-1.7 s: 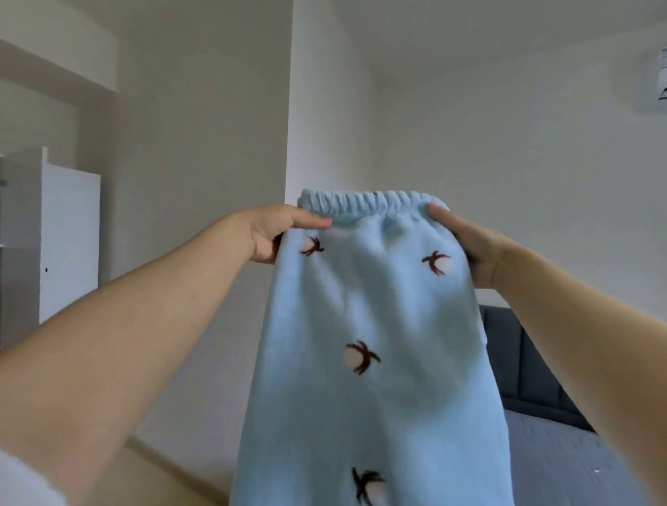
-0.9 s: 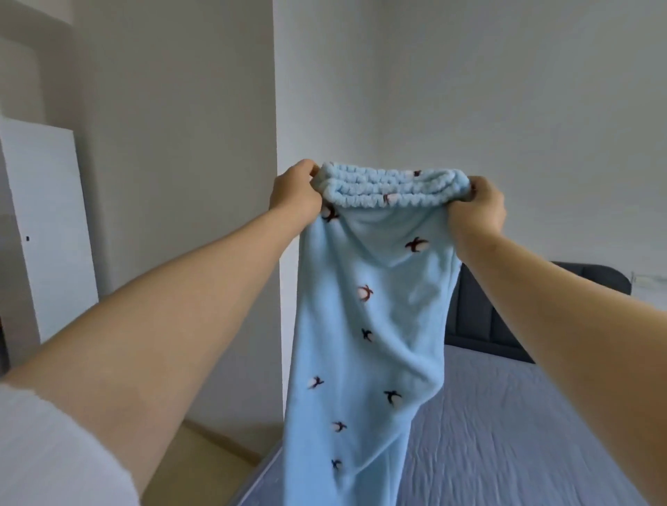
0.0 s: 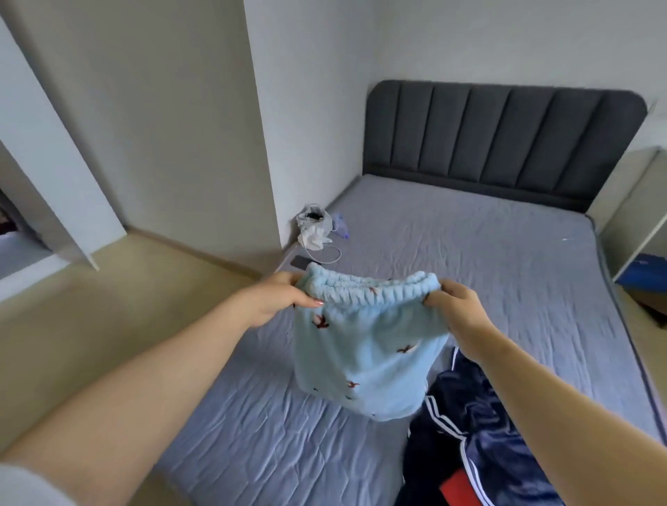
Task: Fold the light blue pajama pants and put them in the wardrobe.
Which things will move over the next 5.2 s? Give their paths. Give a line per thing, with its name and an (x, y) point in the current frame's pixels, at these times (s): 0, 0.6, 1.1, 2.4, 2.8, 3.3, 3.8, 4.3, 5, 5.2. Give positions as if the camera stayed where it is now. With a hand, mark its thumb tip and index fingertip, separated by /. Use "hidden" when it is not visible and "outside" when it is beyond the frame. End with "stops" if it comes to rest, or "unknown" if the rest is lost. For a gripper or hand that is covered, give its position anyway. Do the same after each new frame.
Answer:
light blue pajama pants: (367, 355) (349, 388) (346, 342) (351, 358) (350, 359) (346, 366) stops
left hand: (318, 308)/(324, 292) (322, 350)/(317, 342) (339, 338)/(332, 322) (320, 410)/(320, 396) (315, 408)/(313, 402) (301, 410)/(300, 409) (297, 409)/(300, 411) (306, 412)/(308, 410) (302, 402)/(302, 402) (304, 402)/(305, 403)
right hand: (426, 302)/(419, 295) (399, 355)/(402, 350) (364, 353)/(373, 345) (375, 419)/(366, 414) (366, 417)/(373, 422) (379, 418)/(374, 420) (381, 425)/(379, 427) (356, 410)/(357, 417) (376, 442)/(370, 432) (371, 443)/(367, 439)

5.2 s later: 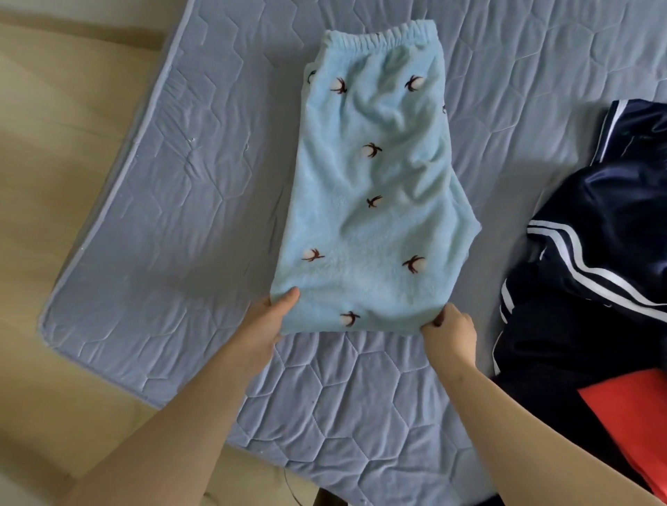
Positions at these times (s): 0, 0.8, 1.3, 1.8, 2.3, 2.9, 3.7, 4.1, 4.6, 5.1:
light blue pajama pants: (375, 193) (373, 199) (374, 298) (371, 378) (364, 317) (374, 246) (359, 293) (295, 284) hidden hidden
left hand: (298, 285)/(301, 283) (301, 298)/(302, 289) (302, 393)/(300, 381) (301, 485)/(283, 488) (271, 293)/(271, 310) (358, 280)/(342, 224) (314, 273)/(304, 245) (207, 254)/(211, 219) unknown
right hand: (436, 325)/(431, 326) (423, 290)/(428, 281) (433, 415)/(430, 399) outside (458, 304)/(446, 312) (393, 260)/(422, 211) (415, 292)/(400, 303) (390, 272)/(373, 275) unknown

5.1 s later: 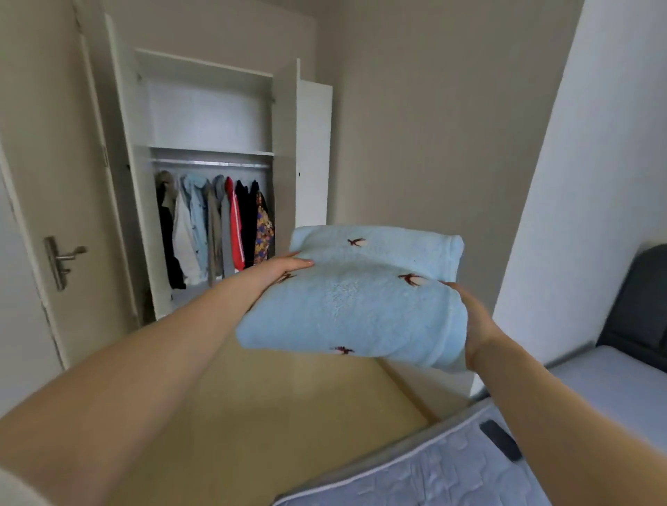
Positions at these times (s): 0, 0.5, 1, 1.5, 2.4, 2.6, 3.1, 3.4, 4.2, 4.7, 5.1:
light blue pajama pants: (360, 295) (188, 259) (192, 221) (209, 192) (206, 156) (209, 145) (190, 123) (182, 132) (177, 138) stops
left hand: (314, 262)/(321, 254) (160, 241)/(170, 240) (166, 210)/(171, 210) (188, 182)/(190, 183) (187, 146)/(185, 142) (190, 137)/(188, 132) (173, 117)/(170, 108) (166, 126)/(163, 119) (173, 130)/(174, 129) (165, 131)/(165, 129) (177, 140)/(179, 138)
right hand: (431, 285)/(417, 293) (227, 245)/(227, 252) (222, 215)/(220, 217) (232, 186)/(225, 187) (223, 153)/(219, 153) (225, 142)/(221, 143) (207, 121)/(202, 119) (197, 129)/(195, 131) (189, 131)/(188, 130) (181, 131)/(182, 130) (193, 139)/(190, 136)

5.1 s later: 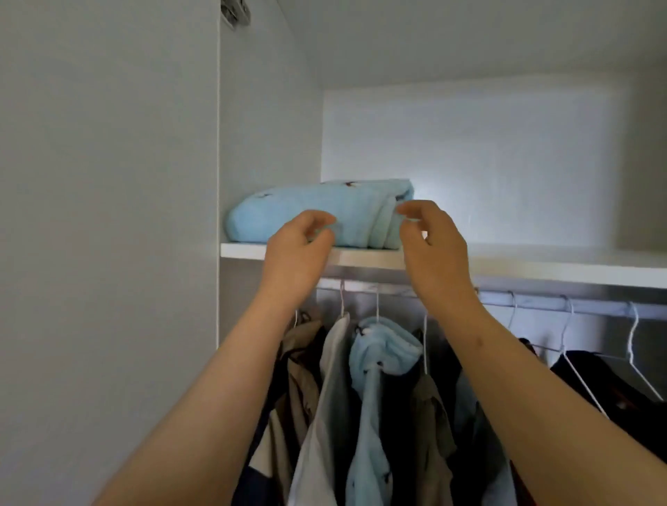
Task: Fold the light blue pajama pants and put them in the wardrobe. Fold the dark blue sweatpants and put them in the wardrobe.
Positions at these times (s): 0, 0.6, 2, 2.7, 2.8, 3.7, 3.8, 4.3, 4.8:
left hand: (326, 228)/(338, 219) outside unknown
right hand: (406, 219)/(392, 204) outside unknown

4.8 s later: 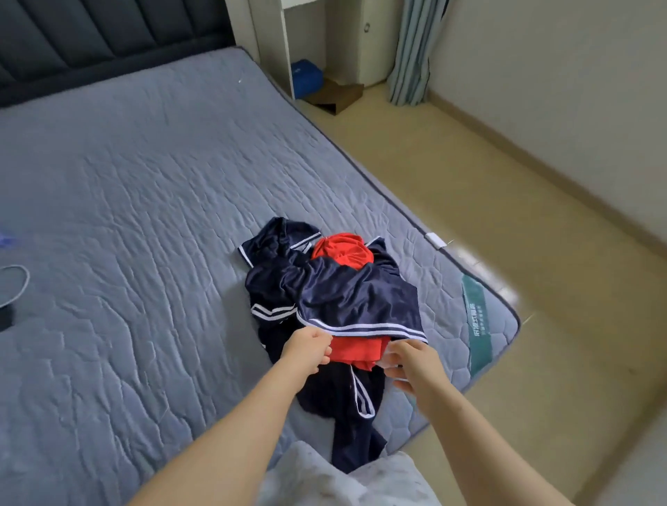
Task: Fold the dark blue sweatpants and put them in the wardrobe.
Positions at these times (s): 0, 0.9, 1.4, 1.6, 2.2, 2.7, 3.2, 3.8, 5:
dark blue sweatpants with white stripes: (336, 295) (334, 297) (314, 307) (311, 327) (310, 323) (284, 328) (294, 315) (307, 309) (233, 223)
left hand: (325, 336)/(334, 337) (326, 308)/(315, 311) (328, 336)/(331, 318) (331, 344)/(336, 332) (266, 337)/(273, 330) (189, 267)/(199, 257) (180, 290)/(185, 247) (230, 252)/(217, 254) outside
right hand: (391, 352)/(388, 349) (396, 334)/(392, 331) (335, 300)/(337, 311) (328, 332)/(317, 317) (311, 291)/(320, 306) (305, 312)/(298, 301) (275, 278)/(260, 268) (340, 235)/(330, 226) (176, 47)/(174, 54)

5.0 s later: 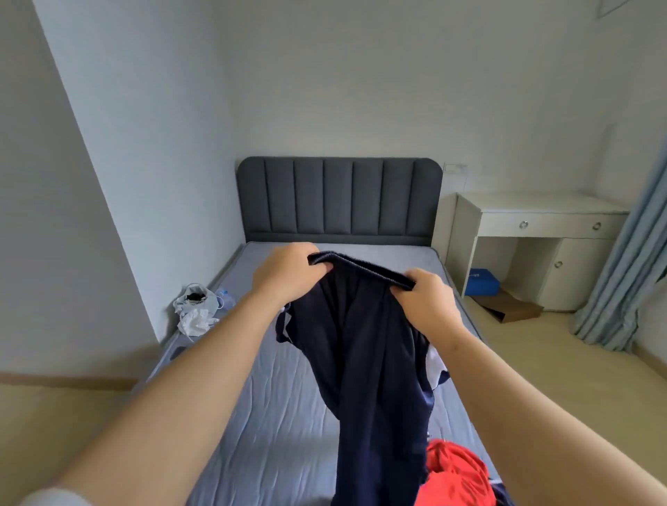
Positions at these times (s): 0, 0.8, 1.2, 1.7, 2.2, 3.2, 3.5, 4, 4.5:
dark blue sweatpants with white stripes: (373, 376) (343, 196) (338, 345) (350, 501) outside outside outside outside outside
left hand: (329, 259)/(316, 270) outside/(267, 11) (304, 241)/(291, 251) (318, 404)/(315, 416) (333, 504)/outside outside/(370, 489) outside/(375, 488) (358, 503)/(354, 478) (327, 440)/(317, 403)
right hand: (395, 284)/(393, 285) outside (390, 250)/(398, 255) (403, 421)/(403, 432) outside (374, 505)/outside (380, 494)/(385, 501) (370, 483)/(370, 482) (365, 447)/(368, 428)

